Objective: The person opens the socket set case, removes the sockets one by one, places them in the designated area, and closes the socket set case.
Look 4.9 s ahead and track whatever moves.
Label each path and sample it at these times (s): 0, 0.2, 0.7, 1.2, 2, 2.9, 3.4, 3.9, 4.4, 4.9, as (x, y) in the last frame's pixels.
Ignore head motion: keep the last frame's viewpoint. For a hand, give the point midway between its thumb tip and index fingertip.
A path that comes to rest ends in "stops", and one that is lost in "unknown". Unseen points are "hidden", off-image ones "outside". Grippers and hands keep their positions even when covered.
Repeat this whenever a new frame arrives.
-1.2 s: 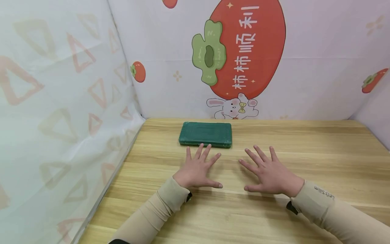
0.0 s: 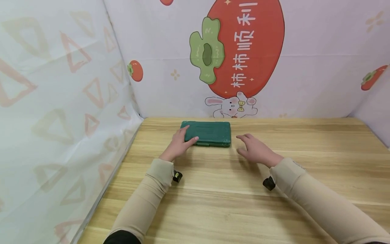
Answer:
green socket set case: (206, 134) (206, 134) (205, 133) (205, 133) (221, 139) (234, 146) (239, 148) stops
left hand: (193, 131) (188, 128) (185, 126) (181, 131) (195, 137) (208, 145) (212, 146) (215, 141) (233, 147) (236, 149)
right hand: (238, 143) (237, 140) (232, 133) (231, 134) (247, 140) (264, 147) (269, 149) (273, 151) (269, 170) (252, 167)

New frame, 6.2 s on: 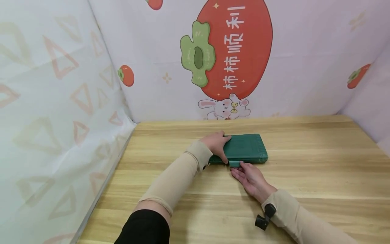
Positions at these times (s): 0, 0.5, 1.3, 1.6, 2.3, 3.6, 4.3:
green socket set case: (236, 149) (236, 149) (237, 149) (237, 150) (233, 152) (234, 162) (234, 162)
left hand: (231, 149) (225, 155) (224, 152) (223, 141) (205, 124) (213, 168) (210, 173)
right hand: (240, 162) (241, 163) (260, 163) (261, 165) (260, 182) (261, 196) (262, 196)

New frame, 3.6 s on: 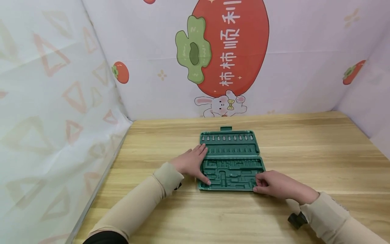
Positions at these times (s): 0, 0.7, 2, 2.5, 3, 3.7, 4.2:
right hand: (258, 192) (259, 192) (250, 138) (250, 141) (252, 141) (252, 130) (259, 131)

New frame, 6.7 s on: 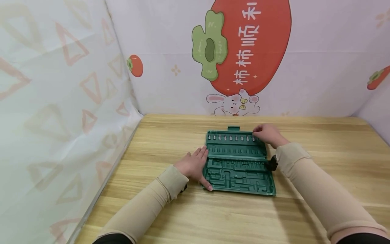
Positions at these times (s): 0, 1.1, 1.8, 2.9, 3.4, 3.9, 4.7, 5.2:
small silver socket: (254, 138) (254, 139) (257, 134) (274, 135) (274, 137) stops
right hand: (254, 133) (254, 137) (258, 130) (275, 131) (276, 134) stops

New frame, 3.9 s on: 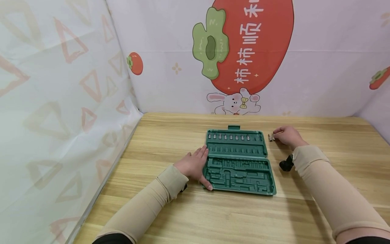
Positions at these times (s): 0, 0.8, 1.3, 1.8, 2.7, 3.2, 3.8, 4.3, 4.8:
small silver socket: (248, 138) (248, 138) (248, 138) (248, 138) (249, 137) (249, 138) (251, 134) (255, 131) (263, 130)
right hand: (276, 134) (276, 135) (276, 134) (274, 129) (248, 134) (248, 134) (251, 132) (256, 129) (263, 126)

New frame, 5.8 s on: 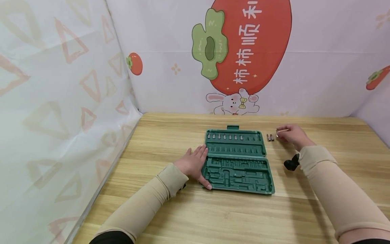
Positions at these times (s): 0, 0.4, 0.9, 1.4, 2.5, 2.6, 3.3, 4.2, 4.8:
right hand: (279, 132) (278, 134) (277, 134) (276, 134) (274, 135) (273, 135) (271, 137) (273, 135) (275, 131)

